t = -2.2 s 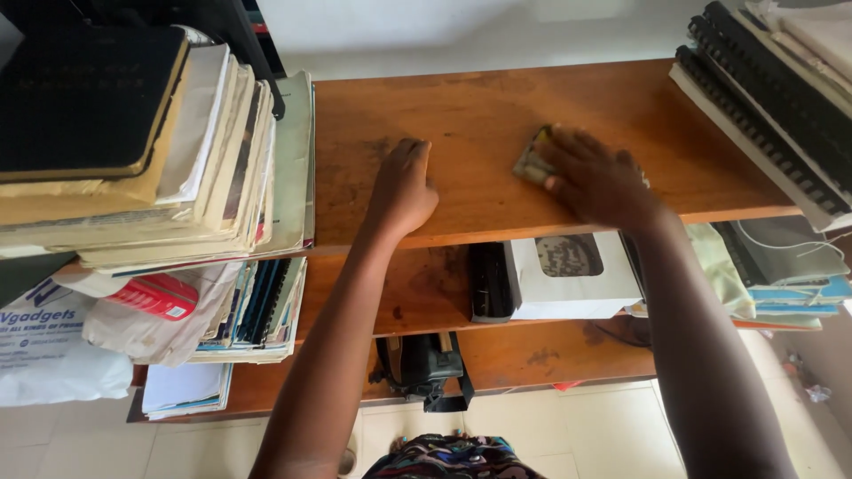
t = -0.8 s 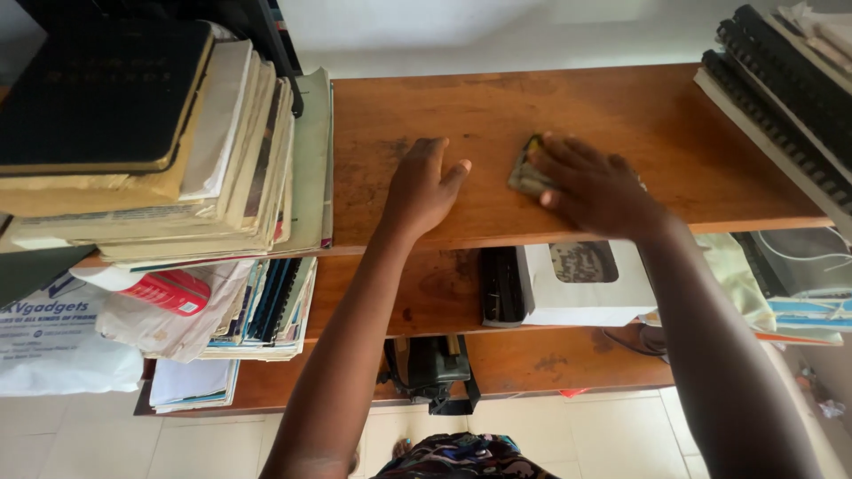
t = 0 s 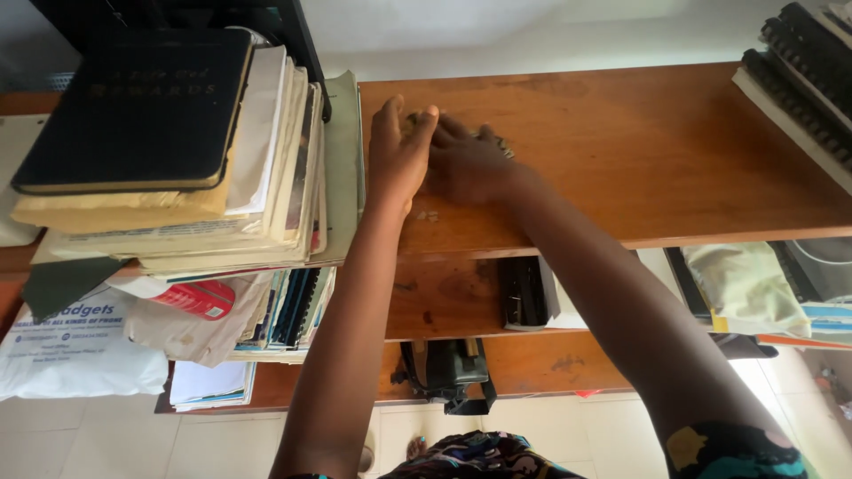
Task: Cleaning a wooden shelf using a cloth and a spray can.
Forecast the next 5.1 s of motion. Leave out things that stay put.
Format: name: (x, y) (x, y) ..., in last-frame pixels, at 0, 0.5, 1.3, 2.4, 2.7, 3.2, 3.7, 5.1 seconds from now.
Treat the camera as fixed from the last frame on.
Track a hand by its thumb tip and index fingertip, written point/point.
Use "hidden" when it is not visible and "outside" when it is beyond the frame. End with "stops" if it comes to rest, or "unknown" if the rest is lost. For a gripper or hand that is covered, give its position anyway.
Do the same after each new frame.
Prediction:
yellow and grey patterned cloth: (446, 136) (436, 228) (520, 127) (680, 180) (674, 202) (568, 222) (605, 238) (622, 211)
left hand: (433, 108)/(398, 94) (449, 121)/(417, 96) (529, 140)/(493, 104) (536, 160)/(499, 130) (543, 170)/(507, 136) (543, 151)/(503, 136) (543, 154)/(504, 138) (544, 156)/(509, 141)
right hand: (425, 183)/(412, 140) (418, 253)/(406, 231) (494, 158)/(483, 120) (677, 220)/(663, 161) (666, 246)/(653, 188) (565, 254)/(544, 210) (612, 275)/(587, 231) (648, 233)/(611, 205)

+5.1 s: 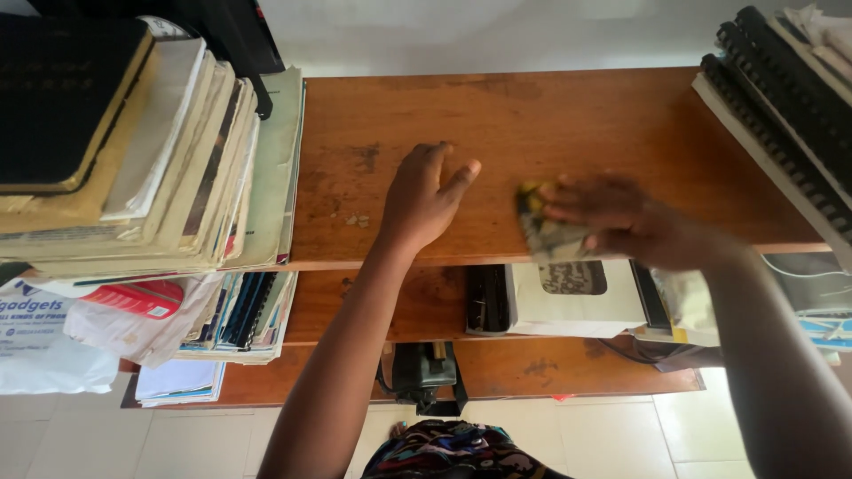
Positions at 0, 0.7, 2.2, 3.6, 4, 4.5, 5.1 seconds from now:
yellow and grey patterned cloth: (559, 222) (487, 162) (450, 117) (484, 100) (553, 110) (598, 172) (550, 228)
left hand: (475, 164)/(447, 146) (476, 162)/(449, 150) (480, 172)/(449, 149) (470, 172)/(438, 146) (472, 176)/(443, 153) (476, 178)/(448, 153) (480, 183)/(453, 164)
right hand: (585, 247)/(548, 216) (480, 197)/(467, 143) (440, 153)/(437, 99) (472, 132)/(470, 83) (550, 133)/(551, 90) (596, 213)/(594, 153) (538, 264)/(534, 216)

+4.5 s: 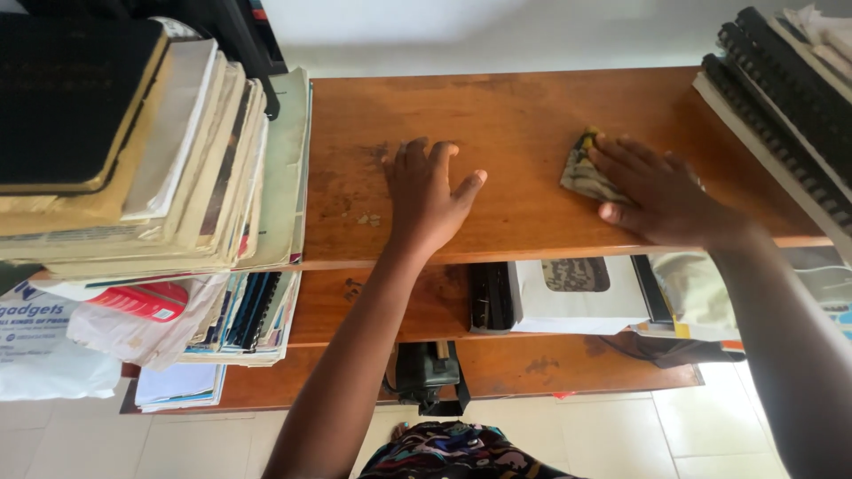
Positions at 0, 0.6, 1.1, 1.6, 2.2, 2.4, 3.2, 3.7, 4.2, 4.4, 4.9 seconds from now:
yellow and grey patterned cloth: (602, 170) (556, 225) (496, 244) (558, 242) (683, 234) (693, 232) (521, 242) (497, 243) (641, 220) (677, 201) (609, 166)
right hand: (600, 210)/(597, 151) (545, 260)/(540, 214) (486, 271)/(480, 234) (549, 261)/(540, 247) (679, 249)/(689, 231) (712, 259)/(695, 225) (517, 256)/(514, 222) (486, 265)/(495, 226) (642, 232)/(649, 213) (700, 218)/(700, 198) (607, 193)/(619, 147)

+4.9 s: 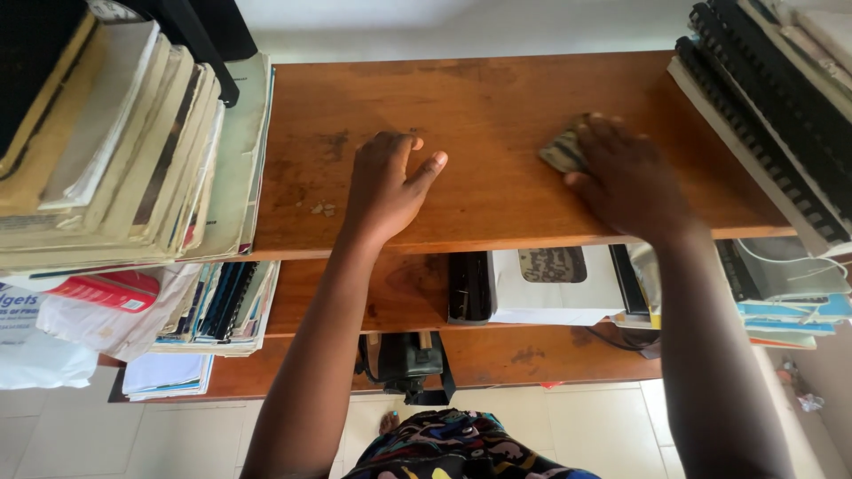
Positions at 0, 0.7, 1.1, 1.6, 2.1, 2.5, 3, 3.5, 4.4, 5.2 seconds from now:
yellow and grey patterned cloth: (578, 148) (469, 213) (533, 218) (592, 218) (503, 236) (461, 258) (580, 248) (637, 244) (443, 262) (565, 207)
right hand: (575, 175)/(588, 128) (463, 250)/(450, 198) (541, 255)/(519, 214) (583, 241)/(580, 211) (484, 254)/(507, 233) (450, 275)/(450, 258) (582, 257)/(581, 250) (640, 254)/(641, 242) (438, 275)/(433, 260) (574, 213)/(567, 199)

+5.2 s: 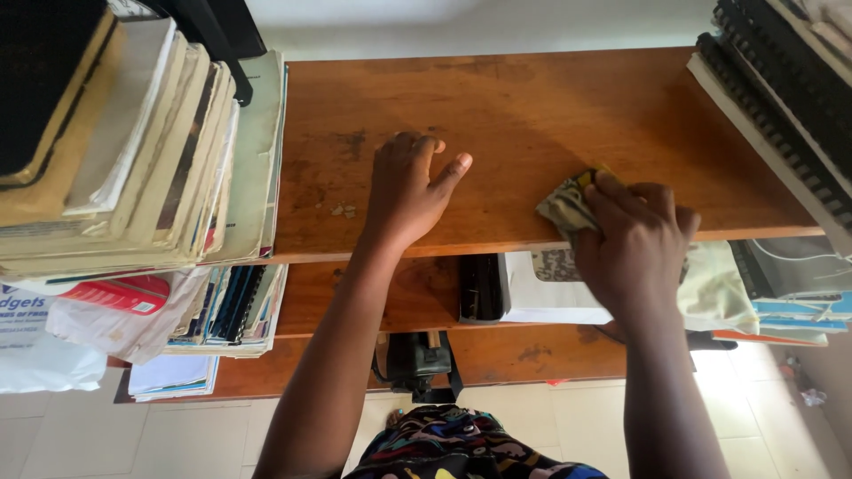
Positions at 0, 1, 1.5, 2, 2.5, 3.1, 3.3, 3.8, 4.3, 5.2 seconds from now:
yellow and grey patterned cloth: (588, 206) (472, 223) (529, 239) (552, 172) (481, 195) (539, 224) (571, 194) (519, 153) (496, 213) (627, 160)
left hand: (468, 160)/(438, 152) (456, 141)/(447, 156) (460, 146)/(447, 157) (466, 152)/(444, 159) stops
right hand: (598, 212)/(590, 198) (461, 237)/(450, 207) (543, 264)/(520, 239) (560, 186)/(553, 166) (468, 222)/(455, 188) (549, 264)/(527, 223) (574, 222)/(563, 186) (504, 191)/(501, 131) (498, 254)/(469, 211) (628, 200)/(624, 155)

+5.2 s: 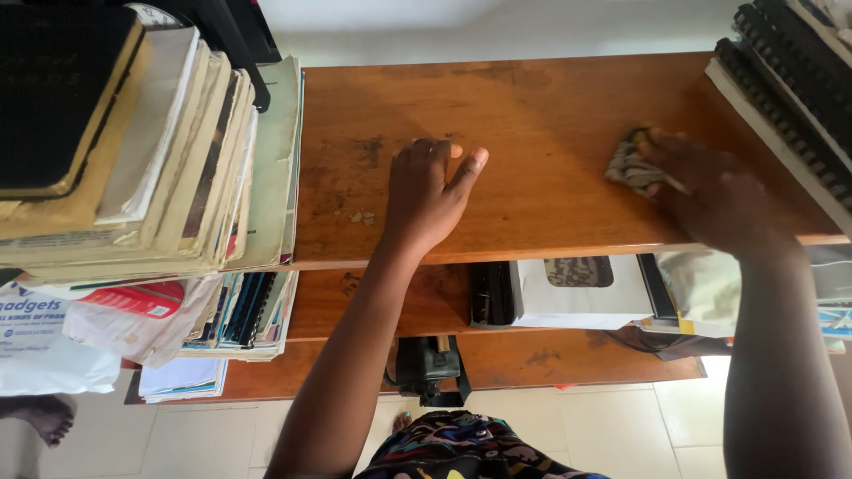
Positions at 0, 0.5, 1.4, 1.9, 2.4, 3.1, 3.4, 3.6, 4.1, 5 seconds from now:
yellow and grey patterned cloth: (647, 164) (666, 202) (498, 235) (533, 252) (667, 242) (710, 246) (617, 270) (553, 277) (554, 284) (676, 190)
left hand: (483, 155)/(457, 157) (488, 161)/(463, 162) (505, 176)/(479, 164) (509, 187)/(482, 169) (509, 183)/(484, 169) (505, 183)/(479, 162) stops
right hand: (648, 204)/(645, 159) (661, 222)/(673, 194) (469, 253)/(468, 219) (510, 265)/(526, 243) (643, 257)/(673, 234) (684, 251)/(722, 238) (616, 272)/(633, 269) (522, 279)/(562, 260) (511, 294)/(539, 282) (675, 206)/(681, 179)

